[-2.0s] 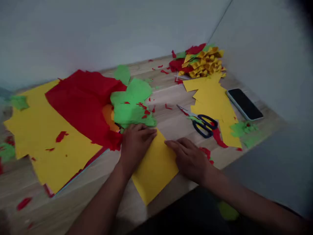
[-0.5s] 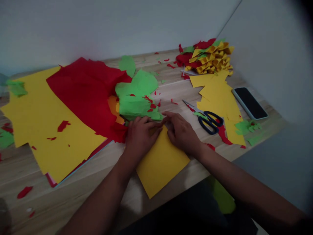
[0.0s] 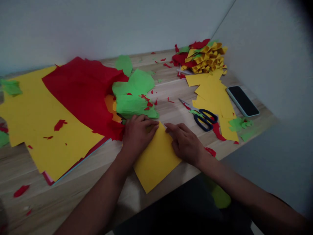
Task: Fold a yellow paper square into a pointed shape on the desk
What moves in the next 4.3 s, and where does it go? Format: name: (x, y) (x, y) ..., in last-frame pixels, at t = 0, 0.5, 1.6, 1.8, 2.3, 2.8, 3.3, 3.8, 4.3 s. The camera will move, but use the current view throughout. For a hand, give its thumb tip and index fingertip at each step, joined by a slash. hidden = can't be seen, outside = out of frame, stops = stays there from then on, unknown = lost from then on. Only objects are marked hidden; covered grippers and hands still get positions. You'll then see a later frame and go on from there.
left hand: (157, 125)/(157, 124) (157, 125)/(157, 124) (161, 132)/(157, 124) (159, 129)/(157, 125) (157, 128)/(157, 125) (158, 129)/(158, 125) (158, 129)/(157, 124) (158, 128)/(157, 125) (159, 146)/(156, 121)
right hand: (177, 138)/(163, 123) (188, 156)/(177, 142) (170, 128)/(159, 122) (172, 130)/(161, 125) (187, 155)/(176, 148) (176, 137)/(166, 127) (171, 133)/(159, 119) (189, 162)/(181, 143) (171, 135)/(168, 121)

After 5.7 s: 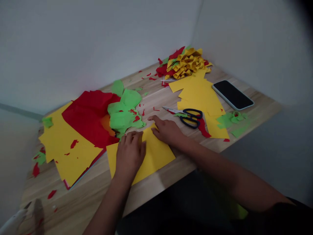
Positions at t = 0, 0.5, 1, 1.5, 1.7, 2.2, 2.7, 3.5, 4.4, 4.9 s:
yellow paper square: (134, 157) (131, 158) (132, 160) (132, 162) (132, 163) (133, 160) (135, 161) (151, 179) (157, 162) (157, 161)
yellow paper strip: (163, 149) (160, 150) (164, 150) (163, 151) (161, 152) (163, 149) (194, 101) (209, 100) stops
left hand: (143, 142)/(143, 133) (142, 144)/(141, 131) (147, 149)/(141, 135) (147, 149)/(142, 135) (146, 149)/(142, 135) (146, 149)/(141, 135) (137, 155)/(140, 146) (130, 207)/(144, 192) (139, 181)/(141, 173) (166, 184)/(161, 166)
right hand: (153, 130)/(149, 120) (156, 130)/(147, 118) (159, 132)/(154, 119) (162, 137)/(159, 124) (166, 145)/(157, 132) (172, 153)/(162, 138) (200, 115)/(195, 108) (175, 183)/(162, 188) (172, 170)/(170, 169) (168, 154)/(164, 152)

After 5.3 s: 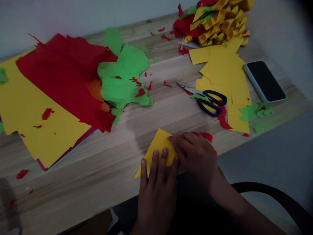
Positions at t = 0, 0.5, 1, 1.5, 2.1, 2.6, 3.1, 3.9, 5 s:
yellow paper square: (159, 150) (161, 146) (161, 150) (158, 145) (157, 141) (155, 130) (162, 139) (160, 133) (160, 132)
left hand: (177, 178)/(176, 157) (176, 178)/(177, 157) (133, 193)/(130, 169) (148, 183)/(155, 163) (132, 186)/(137, 166) (153, 178)/(157, 161) (159, 118)/(164, 116) (153, 110)/(153, 100) (156, 111)/(153, 101)
right hand: (177, 141)/(170, 139) (176, 170)/(166, 154) (194, 167)/(180, 152) (198, 175)/(187, 156) (202, 165)/(191, 146) (168, 177)/(152, 160) (169, 130)/(166, 125) (165, 109)/(153, 100) (186, 140)/(169, 137)

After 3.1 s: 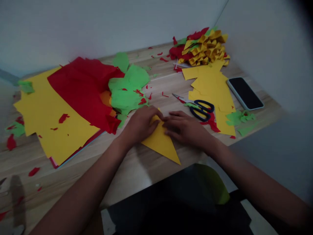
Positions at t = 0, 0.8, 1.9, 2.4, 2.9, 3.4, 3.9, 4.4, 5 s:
left hand: (157, 122)/(162, 121) (152, 116)/(152, 107) (155, 117)/(153, 109) (155, 117)/(153, 109) (155, 116)/(153, 105) stops
right hand: (166, 132)/(163, 128) (162, 115)/(153, 107) (180, 142)/(166, 139) (186, 151)/(179, 149) (160, 114)/(151, 105) (169, 125)/(158, 118) (186, 162)/(175, 154) (164, 118)/(153, 108) (166, 122)/(154, 116)

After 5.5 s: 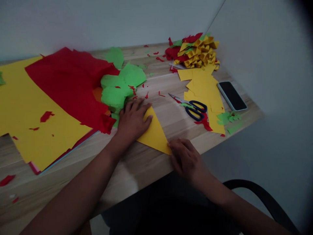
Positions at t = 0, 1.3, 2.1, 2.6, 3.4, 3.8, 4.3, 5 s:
yellow paper square: (154, 134) (161, 176) (155, 139) (164, 141) (159, 144) (157, 139) (153, 133) (156, 140)
left hand: (150, 116)/(150, 105) (136, 187)/(150, 180) (167, 151)/(149, 133) (168, 150)/(150, 130) (133, 146)/(143, 143) (149, 141)/(162, 132) (152, 127)/(154, 119) (147, 127)/(150, 118)
right hand: (173, 154)/(167, 146) (192, 155)/(192, 146) (159, 158)/(165, 122) (159, 155)/(156, 135) (183, 133)/(175, 135) (170, 136)/(164, 134) (165, 121)/(159, 114) (157, 117)/(147, 103)

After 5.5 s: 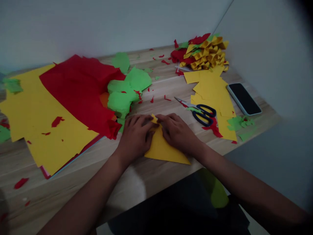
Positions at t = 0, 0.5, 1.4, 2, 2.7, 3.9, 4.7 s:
yellow paper square: (163, 146) (162, 146) (165, 141) (165, 142) (162, 144) (165, 135) (168, 139)
left hand: (152, 132)/(157, 127) (159, 135)/(160, 129) (158, 139)/(165, 129) (162, 140)/(161, 123) (145, 119)/(149, 119) (157, 131)/(154, 117) (154, 134)/(157, 131)
right hand: (164, 129)/(154, 117) (181, 158)/(172, 145) (174, 120)/(163, 107) (172, 132)/(162, 119) (170, 173)/(173, 152) (165, 133)/(177, 140) (167, 135)/(178, 146)

